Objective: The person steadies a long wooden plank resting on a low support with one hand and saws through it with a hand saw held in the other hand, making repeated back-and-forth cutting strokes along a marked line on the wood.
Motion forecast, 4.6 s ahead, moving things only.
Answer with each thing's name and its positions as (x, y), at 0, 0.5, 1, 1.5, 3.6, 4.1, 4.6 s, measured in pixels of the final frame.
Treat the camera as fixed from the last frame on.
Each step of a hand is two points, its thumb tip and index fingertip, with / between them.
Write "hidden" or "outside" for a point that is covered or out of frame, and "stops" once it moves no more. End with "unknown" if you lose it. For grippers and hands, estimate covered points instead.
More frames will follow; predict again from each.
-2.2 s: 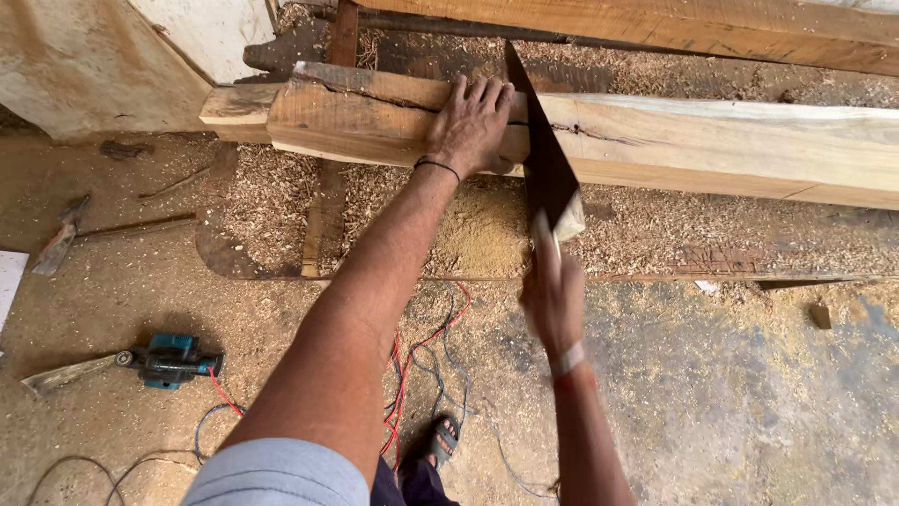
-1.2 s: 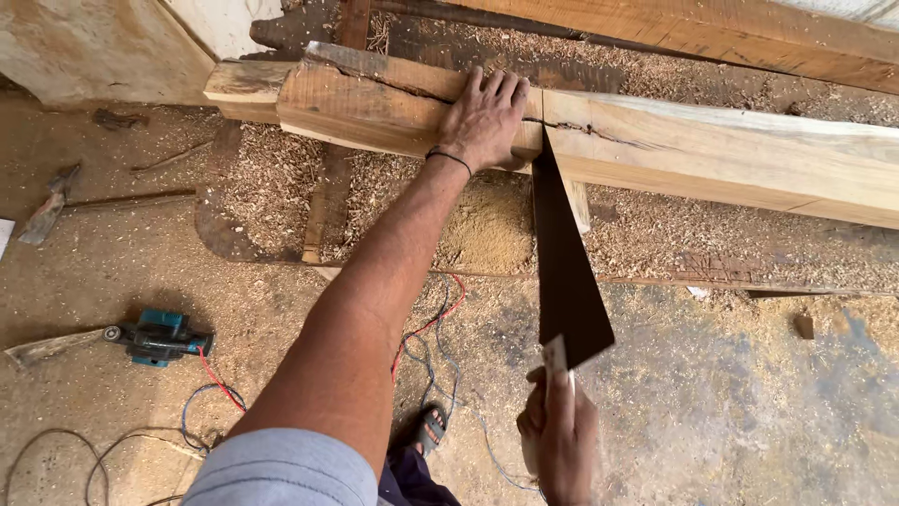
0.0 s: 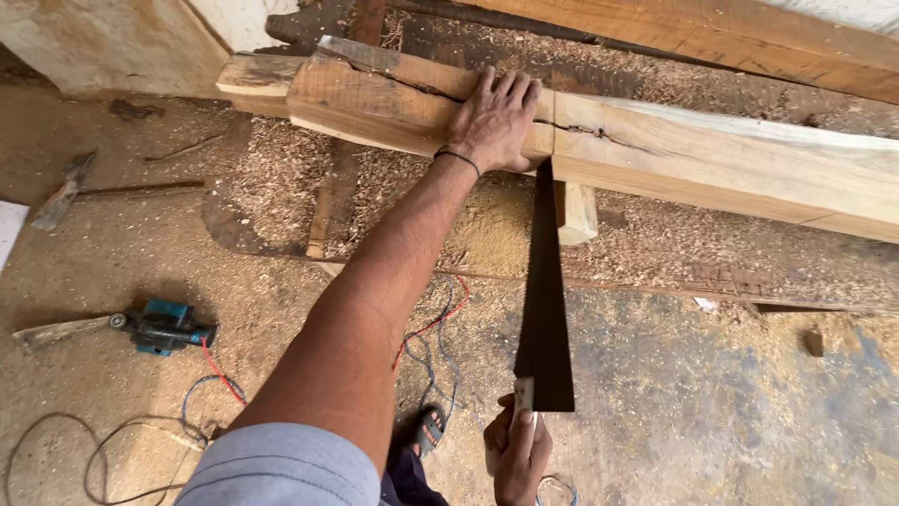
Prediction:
hand saw with dark blade: (544, 335) (525, 314) (572, 306) (562, 262) (555, 240) (540, 313) (534, 310)
left hand: (524, 169)/(529, 80) (524, 167)/(523, 84) (519, 150)/(533, 73) (514, 149)/(528, 78) (513, 133)/(529, 73) (520, 167)/(523, 82) (521, 164)/(526, 76)
right hand: (528, 403)/(502, 398) (509, 362)/(486, 357) (565, 407)/(536, 392) (541, 349)/(521, 329) (534, 325)/(527, 304) (528, 380)/(502, 384) (516, 377)/(503, 376)

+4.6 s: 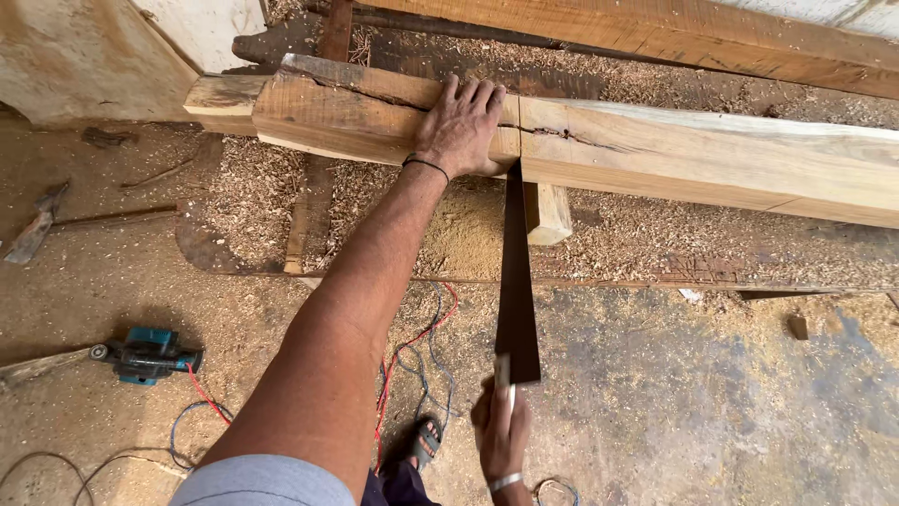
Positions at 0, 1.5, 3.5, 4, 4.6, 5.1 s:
hand saw with dark blade: (517, 312) (540, 240) (524, 340) (503, 357) (500, 332) (547, 298)
left hand: (496, 169)/(494, 84) (493, 145)/(507, 72) (496, 178)/(493, 92) (491, 177)/(492, 88) (490, 168)/(492, 86) (497, 152)/(498, 81)
right hand: (504, 381)/(491, 381) (519, 321)/(523, 285) (510, 409)/(500, 386) (494, 412)/(469, 409) (485, 382)/(469, 376) (536, 381)/(528, 352)

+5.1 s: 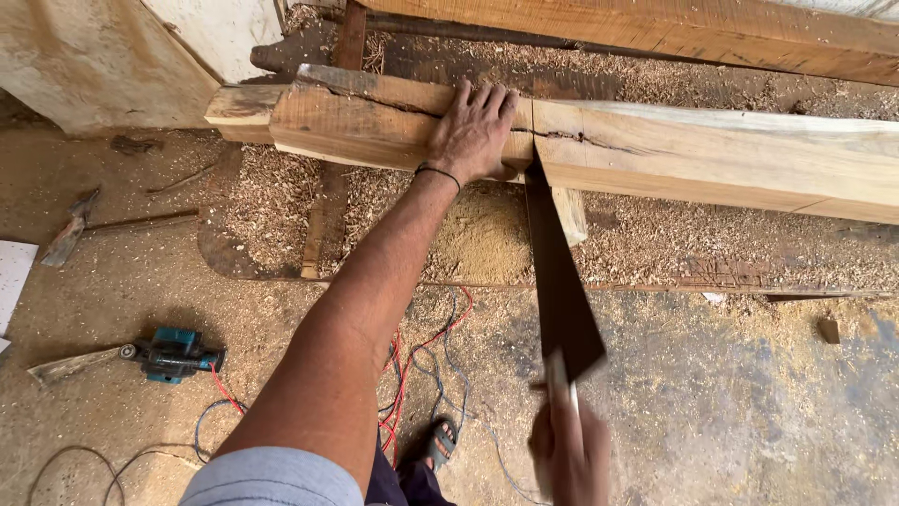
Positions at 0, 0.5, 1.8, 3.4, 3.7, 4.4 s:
hand saw with dark blade: (563, 302) (560, 328) (549, 303) (530, 258) (548, 210) (547, 309)
left hand: (512, 154)/(513, 83) (510, 174)/(503, 97) (512, 167)/(514, 89) (511, 161)/(514, 87) (509, 141)/(520, 80) (514, 173)/(514, 89)
right hand: (552, 386)/(543, 357) (544, 404)/(532, 384) (544, 362)/(512, 374) (509, 324)/(512, 307) (538, 287)/(522, 275) (538, 384)/(513, 388)

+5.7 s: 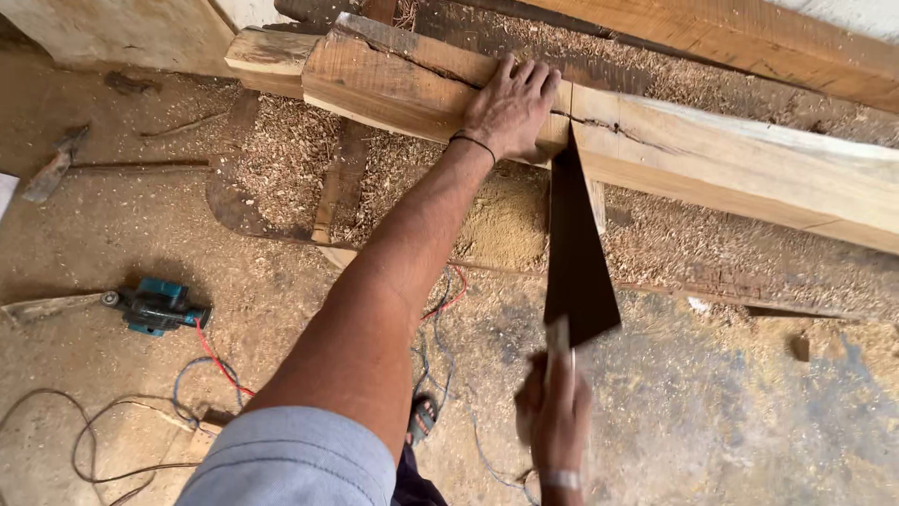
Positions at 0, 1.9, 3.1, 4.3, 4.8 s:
hand saw with dark blade: (577, 267) (560, 313) (535, 307) (581, 253) (580, 313)
left hand: (537, 141)/(549, 67) (543, 155)/(547, 68) (538, 161)/(550, 67) (529, 135)/(550, 73) (544, 161)/(546, 73)
right hand: (566, 343)/(531, 358) (541, 380)/(510, 384) (512, 363)/(482, 361) (561, 342)/(548, 320) (562, 384)/(531, 381)

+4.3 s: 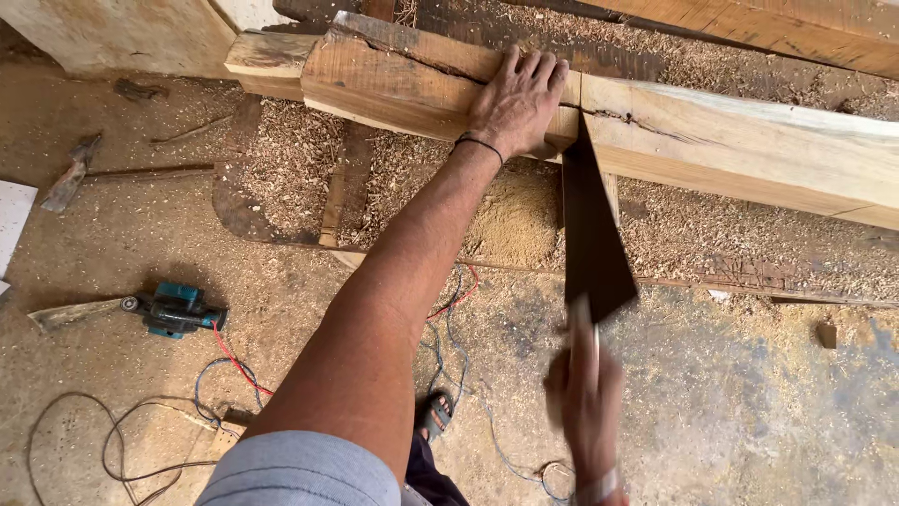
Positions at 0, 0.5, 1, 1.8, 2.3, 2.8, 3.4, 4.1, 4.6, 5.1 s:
hand saw with dark blade: (594, 246) (594, 308) (582, 290) (577, 304) (559, 323) (551, 277) (537, 303) (589, 143) (595, 222) (595, 294)
left hand: (537, 125)/(557, 59) (553, 151)/(553, 60) (555, 147)/(553, 57) (548, 145)/(554, 54) (550, 152)/(555, 50) (540, 148)/(553, 55) (543, 150)/(550, 53) (533, 94)/(560, 47) (548, 108)/(565, 46) (553, 146)/(558, 53)
right hand: (575, 338)/(562, 316) (577, 381)/(545, 378) (568, 357)/(537, 352) (565, 385)/(546, 367) (542, 396)/(514, 388) (533, 341)/(524, 313) (514, 360)/(493, 353) (572, 224)/(563, 211) (594, 295)/(559, 288) (573, 375)/(561, 355)

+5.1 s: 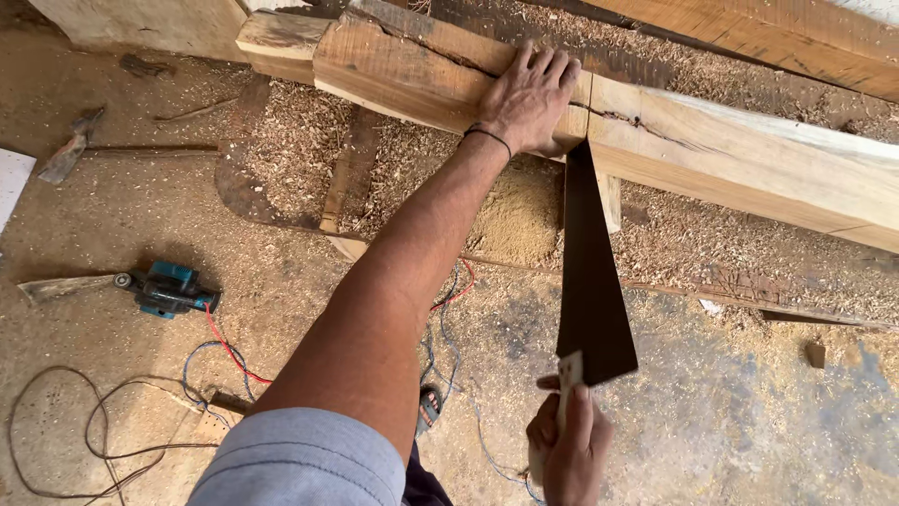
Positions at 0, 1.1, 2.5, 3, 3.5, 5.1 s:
hand saw with dark blade: (593, 298) (582, 264) (576, 253) (538, 302) (594, 208) (561, 305)
left hand: (560, 150)/(570, 57) (560, 154)/(568, 52) (557, 144)/(572, 53) (555, 152)/(571, 52) (546, 108)/(574, 53) (548, 154)/(562, 57)
right hand: (566, 378)/(556, 357) (565, 342)/(542, 341) (563, 323)/(529, 327) (513, 362)/(486, 359) (572, 299)/(568, 262) (538, 383)/(516, 376)

